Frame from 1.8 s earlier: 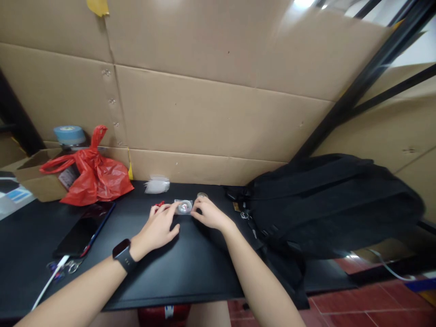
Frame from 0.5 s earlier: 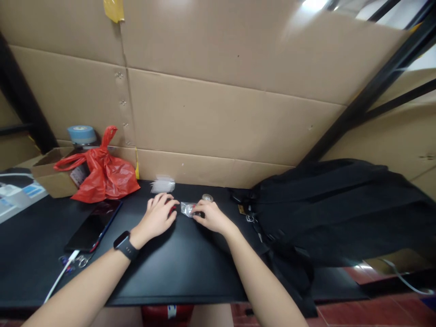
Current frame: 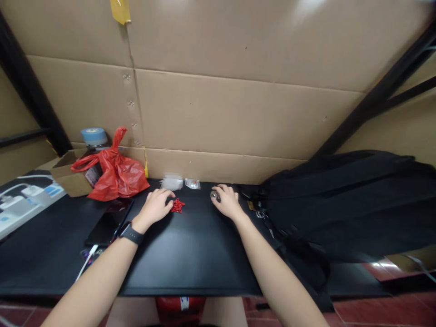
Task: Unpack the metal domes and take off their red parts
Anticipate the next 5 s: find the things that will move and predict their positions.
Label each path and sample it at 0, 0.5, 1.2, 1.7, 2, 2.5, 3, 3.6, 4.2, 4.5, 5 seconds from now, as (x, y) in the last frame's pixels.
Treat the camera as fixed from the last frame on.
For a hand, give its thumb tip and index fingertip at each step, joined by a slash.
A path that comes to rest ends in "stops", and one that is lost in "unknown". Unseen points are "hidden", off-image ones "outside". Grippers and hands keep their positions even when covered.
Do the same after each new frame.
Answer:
shiny metal dome: (215, 194) (214, 195) (196, 198) (188, 204) (188, 206) (187, 209) (190, 206) (194, 208) (199, 216) stops
shiny metal dome: hidden hidden hidden (216, 194) (216, 194) (216, 194) (216, 194) (216, 194) (214, 195) (214, 195) (206, 190)
small red plastic peg: hidden hidden (189, 205) (186, 205) (186, 207) (185, 210) (190, 207) (197, 207) (200, 214) stops
left hand: (172, 202)/(175, 199) (182, 210)/(184, 213) (188, 204)/(187, 196) (186, 205)/(184, 197) (185, 207)/(183, 199) (187, 210)/(183, 201) (187, 207)/(185, 202) (187, 219)/(187, 196) (180, 202)/(182, 202) (181, 201)/(181, 204) (185, 201)/(186, 199)
right hand: (212, 198)/(211, 190) (215, 199)/(214, 192) (198, 207)/(196, 194) (189, 215)/(191, 203) (188, 215)/(191, 206) (188, 219)/(191, 209) (194, 207)/(193, 209) (201, 203)/(199, 206) (214, 197)/(213, 193) (215, 197)/(214, 194) (206, 196)/(205, 188)

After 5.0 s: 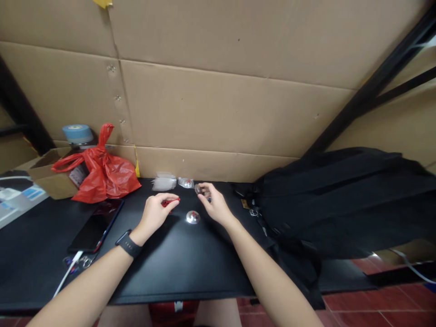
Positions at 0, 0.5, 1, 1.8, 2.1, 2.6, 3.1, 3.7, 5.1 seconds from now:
shiny metal dome: (193, 218) (193, 218) (193, 218) (193, 218) (193, 218) (192, 215) (186, 207) (190, 197) (208, 211)
shiny metal dome: (199, 190) (182, 200) (183, 201) (185, 204) (182, 210) (184, 204) (184, 206) (189, 196) (206, 211)
small red plastic peg: (193, 215) hidden hidden hidden hidden (193, 211) (190, 207) (194, 199) (210, 208)
small red plastic peg: (178, 199) (179, 201) (182, 204) (185, 207) (186, 208) (181, 204) (180, 203) (184, 198) hidden
left hand: (178, 201)/(178, 199) (180, 202)/(183, 204) (181, 203)/(181, 204) (184, 208)/(185, 200) (187, 212)/(188, 209) (180, 204)/(182, 208) (181, 205)/(182, 207) (173, 197)/(175, 196) (194, 229)/(201, 219)
right hand: (200, 195)/(198, 187) (184, 212)/(184, 199) (185, 208)/(184, 207) (187, 207)/(187, 211) (189, 206)/(189, 209) (194, 213)/(193, 213) (187, 205)/(186, 200) (187, 207)/(188, 193) (210, 220)/(205, 212)

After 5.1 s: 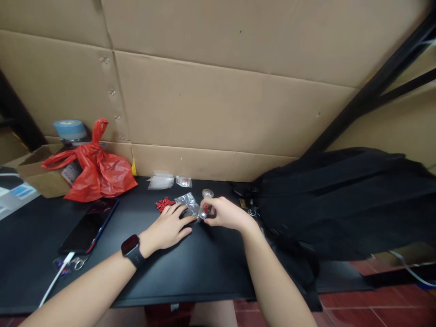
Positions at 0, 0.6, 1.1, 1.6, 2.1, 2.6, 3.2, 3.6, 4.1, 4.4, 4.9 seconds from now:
shiny metal dome: (205, 211) (194, 211) hidden hidden hidden hidden hidden hidden hidden hidden hidden
shiny metal dome: (204, 212) (193, 211) hidden hidden hidden hidden hidden hidden hidden hidden hidden
small clear zip bag: (187, 203) (185, 201) (186, 204) (188, 202) (189, 205) (189, 205) (189, 207) (189, 211) (189, 213) (198, 197) (195, 186)
left hand: (191, 229)/(198, 219) (188, 231)/(198, 223) (187, 229)/(197, 224) (184, 222)/(192, 213) (179, 214)/(185, 199) (180, 215)/(184, 207) (182, 217)/(184, 210) (182, 210)/(181, 214) (181, 218)/(187, 214) (182, 221)/(191, 213) (162, 200)/(167, 197)
right hand: (208, 221)/(202, 212) (199, 218)/(193, 208) (192, 204)/(191, 201) (201, 221)/(195, 208) (198, 204)/(200, 208) (208, 202)/(202, 197) (196, 210)/(193, 206) (195, 205)/(195, 208) (193, 221)/(190, 212) (204, 203)/(198, 198) (205, 192)/(200, 187)

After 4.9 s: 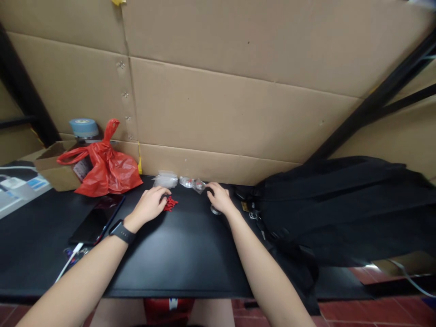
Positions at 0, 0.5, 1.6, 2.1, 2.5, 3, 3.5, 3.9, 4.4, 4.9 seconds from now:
shiny metal dome: (215, 210) hidden (216, 206) (215, 208) (209, 200) (182, 201) (183, 202) (191, 212) (190, 219) (190, 219)
small red plastic peg: hidden hidden hidden (176, 201) (178, 201) (180, 201) (182, 202) (194, 209) (191, 216) (191, 216)
left hand: (167, 198)/(172, 196) (171, 204)/(175, 203) (171, 205)/(170, 207) (174, 200)/(176, 201) (178, 201)/(177, 204) (180, 203)/(181, 204) (180, 203)/(181, 204) (167, 194)/(171, 193) (173, 204)/(176, 205) (174, 197)/(175, 199)
right hand: (208, 193)/(203, 188) (198, 196)/(197, 193) (216, 212)/(212, 202) (217, 215)/(208, 204) (210, 204)/(206, 196) (181, 212)/(183, 194) (185, 204)/(183, 206) (194, 208)/(195, 212) (204, 205)/(203, 197) (208, 203)/(207, 199)

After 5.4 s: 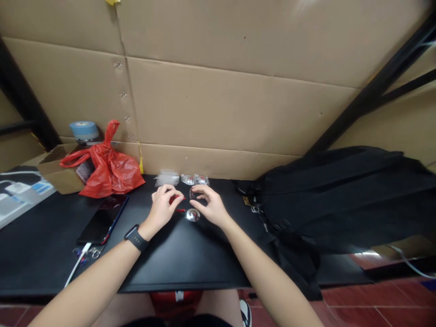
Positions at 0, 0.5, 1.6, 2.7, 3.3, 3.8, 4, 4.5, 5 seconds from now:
shiny metal dome: (193, 215) (193, 215) (193, 215) (191, 205) (187, 203) (194, 197) (197, 194) (210, 187) (210, 211)
shiny metal dome: (191, 194) (187, 198) (189, 204) (185, 202) (185, 203) (193, 196) (196, 193) (209, 186) (210, 212)
small red plastic peg: (193, 213) hidden hidden (196, 204) (192, 202) (199, 198) (202, 196) (214, 188) hidden
small red plastic peg: (183, 197) (185, 198) (190, 203) (181, 199) (183, 203) (188, 196) (191, 193) (204, 185) hidden
small clear zip bag: hidden hidden hidden hidden hidden hidden hidden (206, 213) (198, 201)
left hand: (182, 197)/(183, 199) (184, 197)/(186, 200) (191, 207)/(190, 201) (182, 199)/(181, 202) (185, 200)/(183, 202) (165, 193)/(166, 189) (164, 190)/(166, 183) (200, 224)/(201, 226) (199, 225)/(205, 214)
right hand: (192, 202)/(192, 192) (185, 210)/(190, 196) (192, 201)/(193, 205) (193, 203)/(193, 205) (187, 210)/(186, 195) (192, 206)/(193, 191) (194, 203)/(196, 189) (208, 194)/(208, 181) (212, 222)/(208, 211)

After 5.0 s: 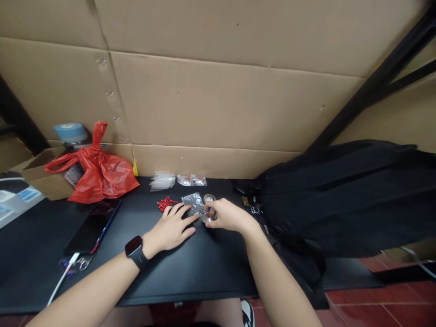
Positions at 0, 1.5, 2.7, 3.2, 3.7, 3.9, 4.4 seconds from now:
small clear zip bag: (194, 203) (192, 209) (191, 206) (188, 207) (199, 191) (222, 189) (218, 191)
left hand: (195, 230)/(201, 218) (181, 215)/(187, 208) (184, 213)/(188, 196) (178, 205)/(179, 192) (180, 205)/(181, 194) (177, 207)/(180, 196) (177, 208)/(181, 201)
right hand: (209, 226)/(204, 214) (201, 209)/(198, 209) (197, 209)/(190, 199) unknown

